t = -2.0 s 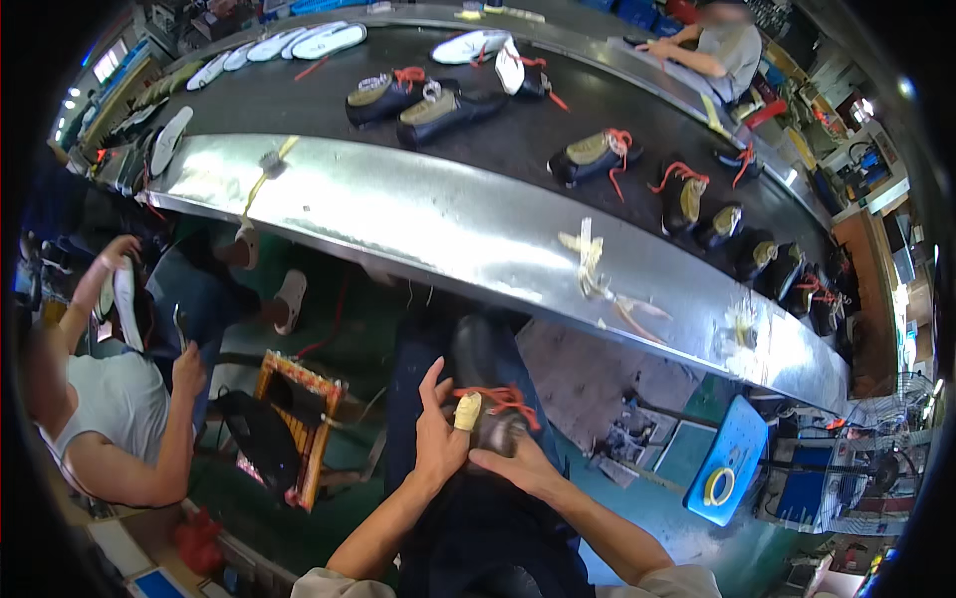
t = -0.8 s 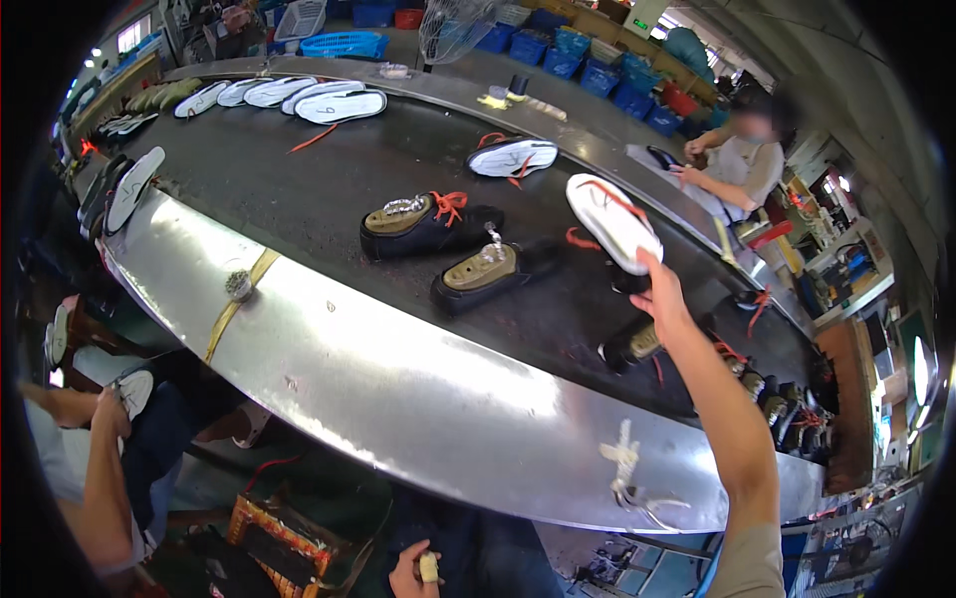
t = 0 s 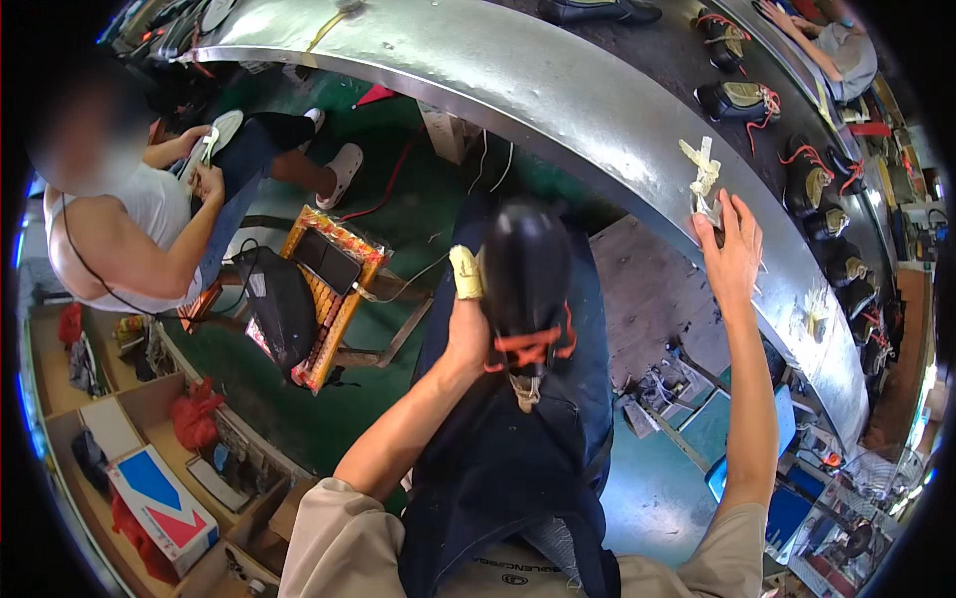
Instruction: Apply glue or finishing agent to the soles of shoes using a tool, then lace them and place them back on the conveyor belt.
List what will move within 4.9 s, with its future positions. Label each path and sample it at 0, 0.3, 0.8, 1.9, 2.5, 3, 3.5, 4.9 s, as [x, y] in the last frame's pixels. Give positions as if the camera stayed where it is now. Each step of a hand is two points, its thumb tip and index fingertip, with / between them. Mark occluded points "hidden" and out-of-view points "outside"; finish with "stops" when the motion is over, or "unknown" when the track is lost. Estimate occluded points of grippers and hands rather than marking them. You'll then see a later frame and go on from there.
black shoe with orange laces and white underside: [526, 296] [527, 325] [553, 311] [563, 317] [559, 322] [554, 317] [549, 326] [549, 343]
metal lasting pliers: [714, 221] [719, 263] [607, 345] [631, 310] [566, 325] [575, 325] [555, 354] [557, 326]
left hand: [458, 256]/[529, 266] [520, 277]/[524, 225] [546, 276]/[545, 239] [537, 285]/[546, 245] [537, 298]/[542, 256] [531, 281]/[551, 254] [513, 315]/[534, 255] [518, 354]/[521, 281]
right hand: [705, 218]/[725, 197] [739, 234]/[702, 233] [595, 348]/[579, 362] [628, 314]/[598, 321] [559, 342]/[571, 345] [565, 349]/[581, 351] [578, 369]/[580, 360] [552, 353]/[569, 349]

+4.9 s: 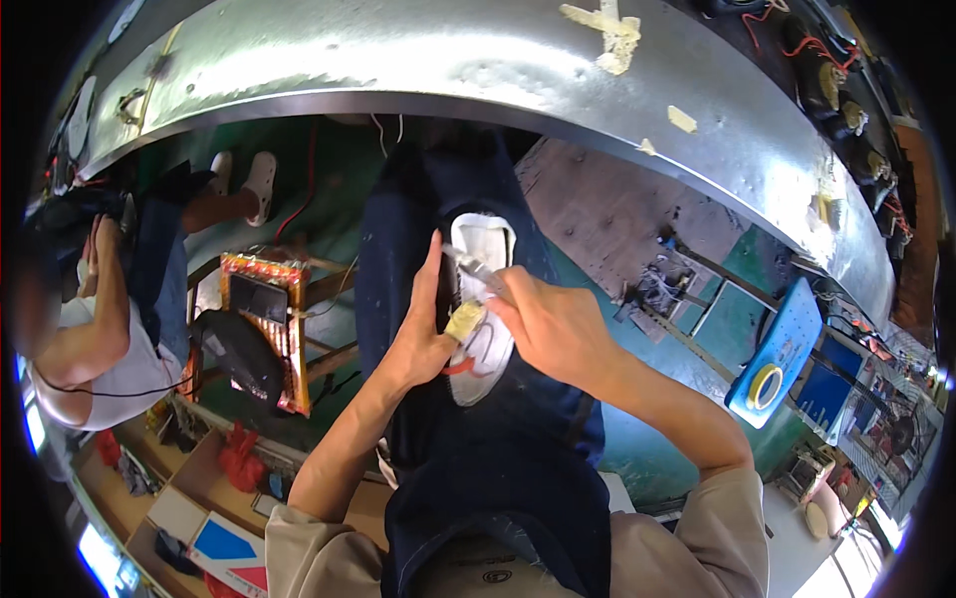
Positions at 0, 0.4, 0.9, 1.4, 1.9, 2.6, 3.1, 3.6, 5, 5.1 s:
black shoe with orange laces and white underside: [478, 306] [466, 304] [471, 305] [480, 293] [490, 289] [491, 271] [480, 286] [482, 289] [469, 284] [473, 283]
metal lasting pliers: [487, 280] [485, 350] [492, 362] [536, 335] [490, 341] [532, 279] [488, 306] [492, 309] [490, 369] [495, 367]
left hand: [462, 316]/[434, 238] [460, 304]/[423, 231] [469, 311]/[426, 236] [470, 350]/[444, 318] [477, 348]/[443, 308] [435, 268]/[447, 239] [437, 287]/[439, 251] [439, 291]/[444, 255] [454, 328]/[423, 274] [456, 325]/[425, 269]
right hand: [490, 312]/[511, 300] [502, 369]/[523, 366] [504, 383]/[530, 361] [538, 365]/[556, 354] [504, 352]/[524, 338] [532, 321]/[531, 300] [500, 327]/[520, 322] [529, 328]/[527, 313] [506, 390]/[528, 364] [507, 388]/[530, 362]

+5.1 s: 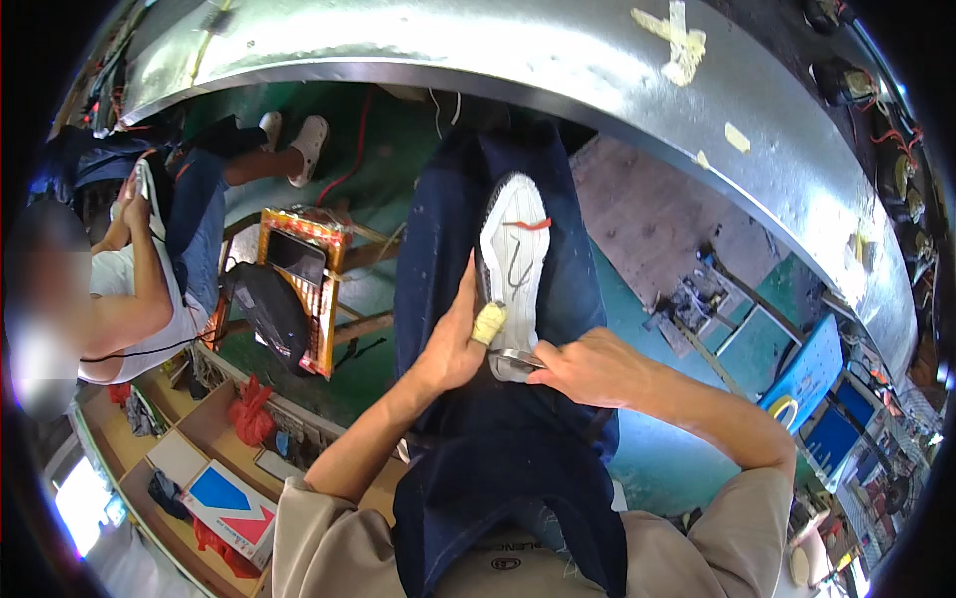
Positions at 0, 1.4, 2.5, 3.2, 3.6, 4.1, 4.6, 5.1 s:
black shoe with orange laces and white underside: [514, 275] [517, 285] [525, 293] [498, 297] [504, 295] [494, 296] [492, 311] [494, 290]
metal lasting pliers: [523, 360] [524, 303] [536, 248] [762, 180] [763, 152] stops
left hand: [491, 313]/[469, 253] [493, 264]/[502, 233] [534, 305]/[511, 240] [465, 231]/[480, 211] [507, 235]/[493, 198] [479, 232]/[477, 177] [471, 208]/[495, 224] [481, 219]/[506, 223]
right hand: [530, 382]/[556, 361] [519, 315]/[526, 322] [538, 274]/[558, 263] [749, 196]/[749, 183] [525, 329]/[544, 311] [547, 378]/[565, 402] [481, 333]/[488, 304] [486, 378]/[506, 369]

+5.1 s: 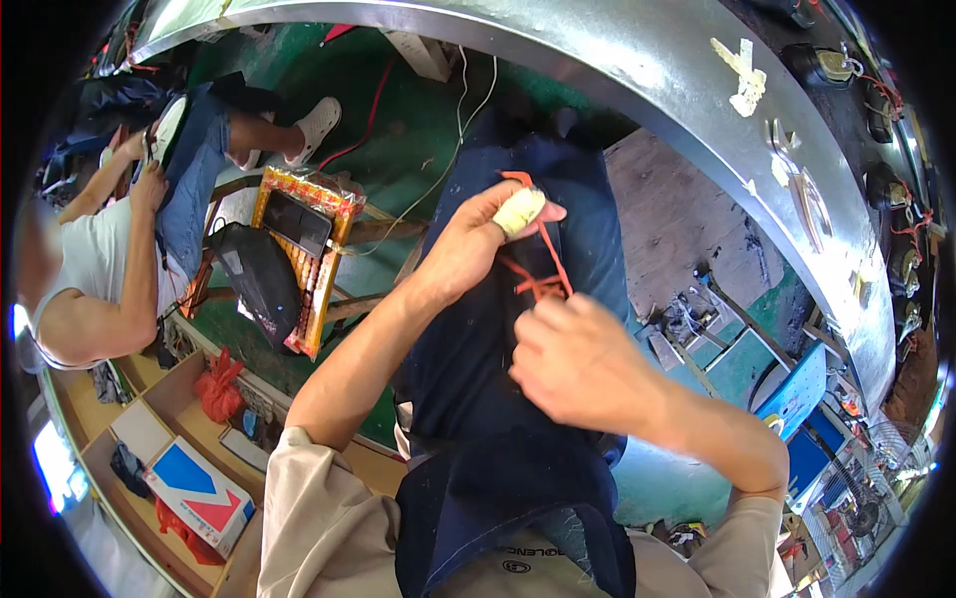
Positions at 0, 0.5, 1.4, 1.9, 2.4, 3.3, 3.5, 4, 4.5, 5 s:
black shoe with orange laces and white underside: [535, 277] [535, 273] [526, 281] [532, 283] [537, 280] [538, 273] [535, 266] [538, 237] [533, 263] [577, 270]
left hand: [529, 202]/[550, 211] [492, 216]/[520, 226] [488, 335]/[520, 305] [502, 357]/[526, 323] [529, 335]/[531, 323] [509, 250]/[507, 208] [507, 234]/[519, 205] [513, 214]/[535, 183] [512, 201]/[545, 192] [538, 238]/[563, 194]
right hand: [518, 369]/[540, 361] [503, 415]/[522, 408] [569, 281]/[567, 273] [551, 323]/[558, 306] [568, 339]/[575, 335] [562, 250]/[515, 241] [556, 242]/[510, 234] [571, 234]/[535, 225] [576, 275]/[550, 271] [586, 361]/[651, 253]

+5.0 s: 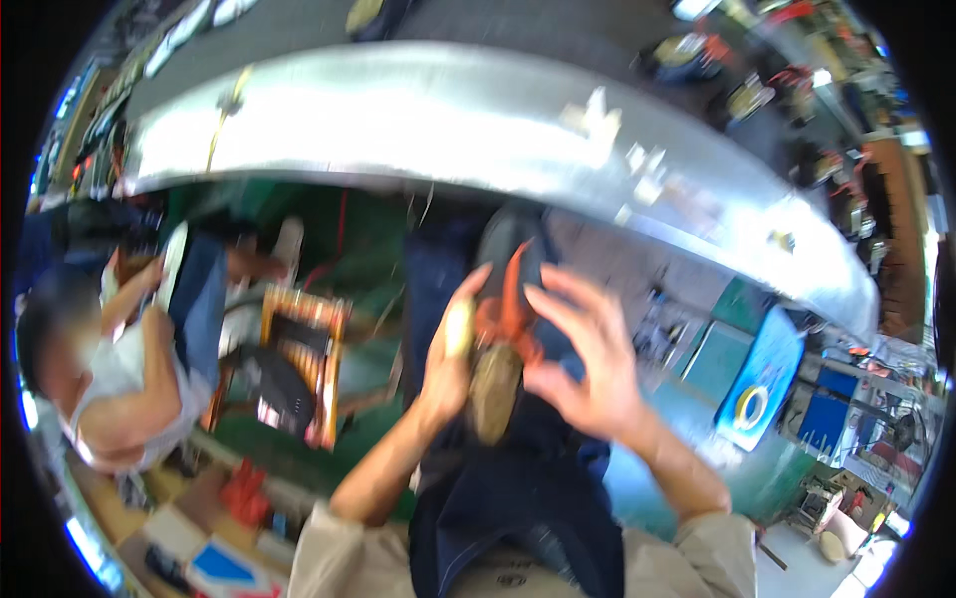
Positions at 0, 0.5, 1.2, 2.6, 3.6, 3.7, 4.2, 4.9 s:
black shoe with orange laces and white underside: [503, 326] [586, 10] [656, 53] stops
metal lasting pliers: [668, 190] [668, 190] [668, 190] [668, 190] [668, 190] [668, 190] [536, 339] [529, 326]
black shoe with orange laces and white underside: hidden outside [689, 10] [469, 353] [483, 327] [489, 332] [489, 342] [492, 342]
left hand: [467, 311]/[483, 274] [449, 165]/[453, 126] [446, 178]/[453, 158] [436, 301]/[478, 301] [479, 314]/[451, 264] [476, 305]/[458, 263] [480, 312]/[472, 272] [489, 316]/[484, 275]
right hand: [518, 386]/[533, 298] [572, 41]/[595, 43] [707, 22]/[709, 40] [555, 386]/[551, 381] [633, 254]/[639, 233] [657, 210]/[665, 188] [536, 345]/[519, 341] [518, 346]/[527, 336]

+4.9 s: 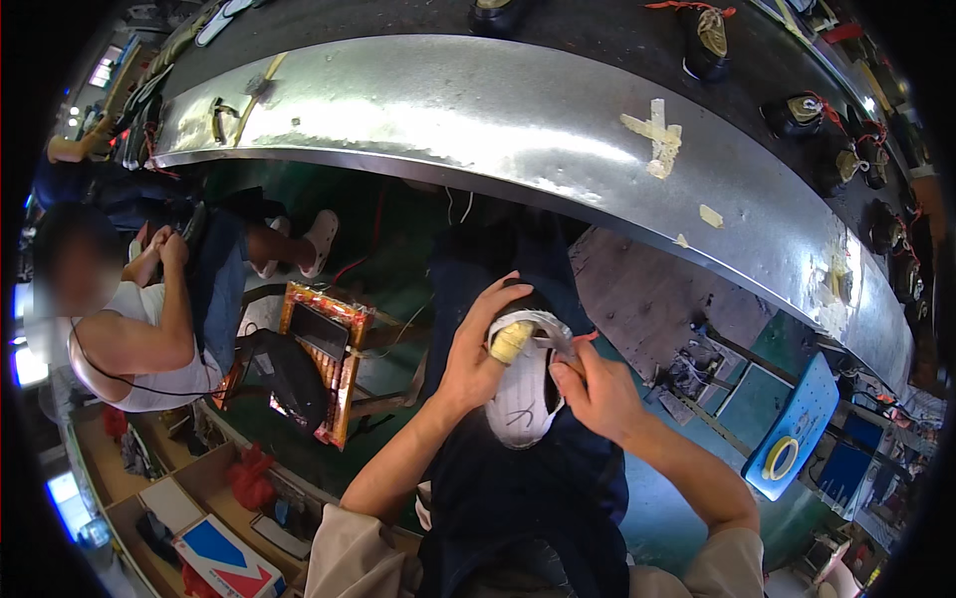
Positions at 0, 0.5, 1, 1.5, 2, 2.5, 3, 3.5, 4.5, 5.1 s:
metal lasting pliers: [566, 353] [585, 332] [570, 332] [503, 444] [526, 404] [545, 408] [529, 415] [540, 421] [531, 353] [522, 337]
black shoe with orange laces and white underside: [523, 377] [525, 372] [530, 369] [543, 360] [538, 367] [553, 366] [537, 352] [547, 349] [524, 365] [525, 365]
left hand: [524, 336]/[522, 289] [527, 317]/[529, 284] [499, 348]/[489, 301] [521, 335]/[525, 285] [521, 340]/[521, 291] [505, 396]/[519, 372] [512, 367]/[538, 371] [525, 383]/[506, 356] [498, 345]/[496, 307] [503, 366]/[502, 303]
right hand: [551, 371]/[563, 361] [559, 365]/[572, 355] [565, 350]/[580, 352] [551, 440]/[544, 430] [548, 419]/[560, 408] [575, 432]/[586, 431] [522, 429]/[532, 428] [549, 436]/[574, 430] [528, 376]/[549, 373] [525, 357]/[540, 346]

